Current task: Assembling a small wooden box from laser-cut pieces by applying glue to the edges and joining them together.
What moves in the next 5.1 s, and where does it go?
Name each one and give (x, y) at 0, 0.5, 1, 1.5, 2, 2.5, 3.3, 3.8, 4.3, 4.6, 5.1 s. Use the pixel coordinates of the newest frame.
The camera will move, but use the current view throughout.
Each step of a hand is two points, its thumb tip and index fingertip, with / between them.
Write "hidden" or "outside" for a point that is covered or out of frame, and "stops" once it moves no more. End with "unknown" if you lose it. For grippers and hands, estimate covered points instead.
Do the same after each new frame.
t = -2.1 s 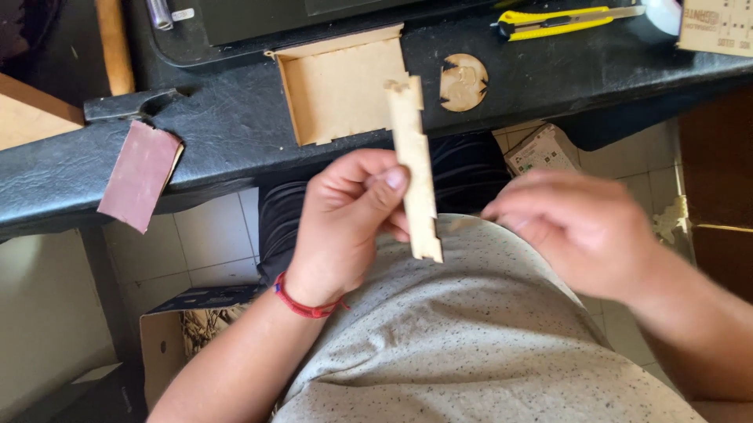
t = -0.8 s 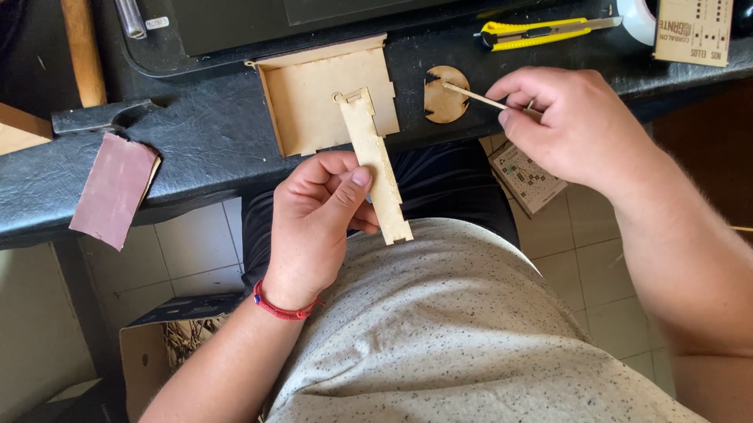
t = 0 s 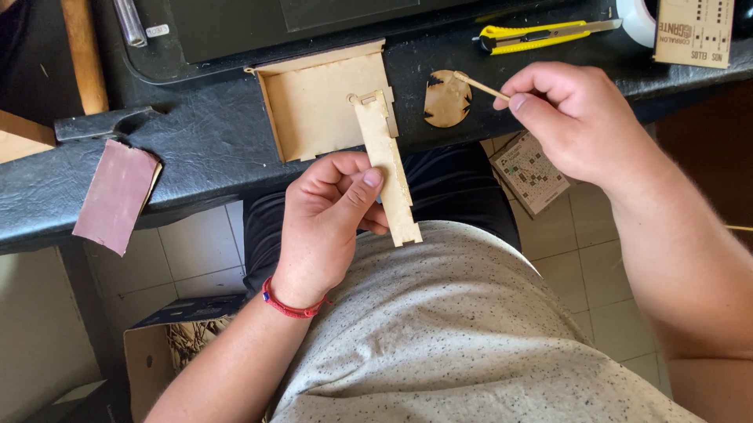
notched wooden side strip: (386, 168) (393, 166) (389, 171) (382, 173) (392, 162) (402, 140) (402, 104) (396, 93) (404, 108) stops
thin wooden glue stick: (501, 96) (557, 55) (564, 39) (514, 69) (528, 108) (550, 119) (542, 190) (511, 208) (487, 176) (487, 190) (487, 194)
left hand: (376, 174)/(380, 174) (382, 174)/(384, 171) (377, 178)/(381, 174) (372, 181)/(374, 179) (383, 173)/(384, 170) (392, 151)/(389, 154) (391, 103)/(388, 114) (383, 89)/(382, 103) (392, 106)/(385, 118) stops
right hand: (513, 97)/(496, 108) (560, 72)/(549, 64) (577, 56)/(561, 38) (538, 59)/(536, 68) (537, 112)/(543, 119) (556, 127)/(535, 133) (549, 195)/(549, 188) (536, 200)/(507, 206) (505, 176)/(490, 171) (504, 183)/(491, 183) (504, 185)/(490, 185)

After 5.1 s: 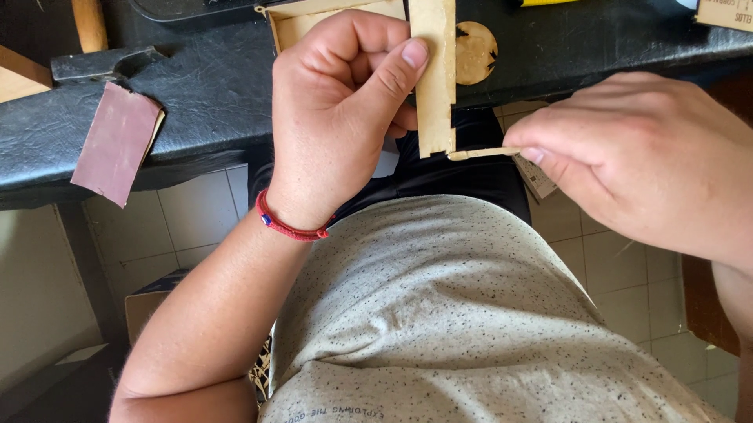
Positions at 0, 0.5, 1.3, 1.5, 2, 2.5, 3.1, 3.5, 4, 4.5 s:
notched wooden side strip: (433, 52) (439, 52) (421, 36) (388, 13) (343, 139) (386, 148) (368, 123) (361, 120) (358, 117) (355, 114)
thin wooden glue stick: (512, 150) (522, 126) (525, 157) (635, 25) (518, 53) (549, 54) stops
left hand: (421, 45)/(409, 65) (427, 45)/(416, 64) (406, 28)/(404, 43) (373, 24)/(368, 21) (335, 157)/(333, 149) (375, 164)/(372, 163) (363, 138)/(366, 139) (359, 135)/(363, 137) (360, 134)/(368, 133) (359, 155)/(361, 165)
right hand: (529, 143)/(513, 145) (535, 119)/(515, 118) (542, 155)/(525, 146) (622, 45)/(629, 37) (527, 55)/(526, 46) (540, 77)/(548, 65) (392, 132)/(396, 144) (376, 109)/(375, 122) (372, 105)/(374, 120) (373, 100)/(375, 116)

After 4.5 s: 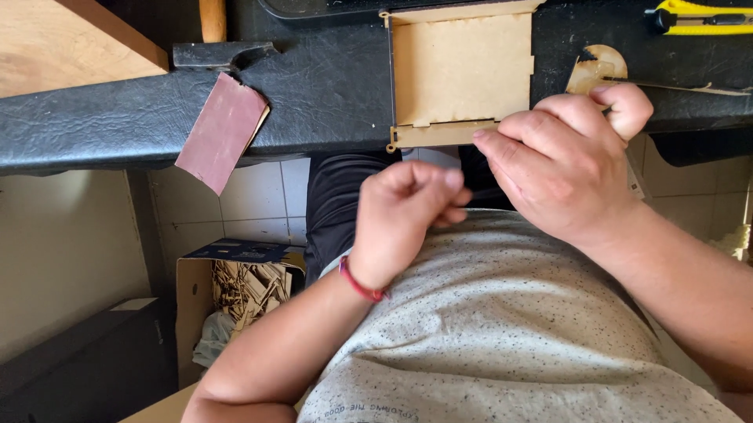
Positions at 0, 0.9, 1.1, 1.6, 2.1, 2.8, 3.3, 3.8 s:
notched wooden side strip: (460, 134) (459, 125) (459, 123) (459, 125) (473, 120) (470, 121) (478, 123) (488, 94)
partly assembled wooden box: (462, 66) (460, 66) (461, 63) (462, 71) (474, 64) (471, 63) (478, 67) (489, 46)
left hand: (456, 176)/(454, 185) (411, 124)/(400, 94) (411, 124)/(400, 93) (411, 138)/(402, 92) (458, 122)/(449, 81) (453, 117)/(457, 72) (445, 123)/(433, 117) (445, 107)/(433, 102)
right hand: (483, 122)/(482, 139) (479, 101)/(493, 129) (472, 105)/(490, 124) (469, 119)/(492, 113) (516, 113)/(539, 115) (516, 104)/(538, 113) (538, 97)/(555, 111) (557, 122)/(565, 120)

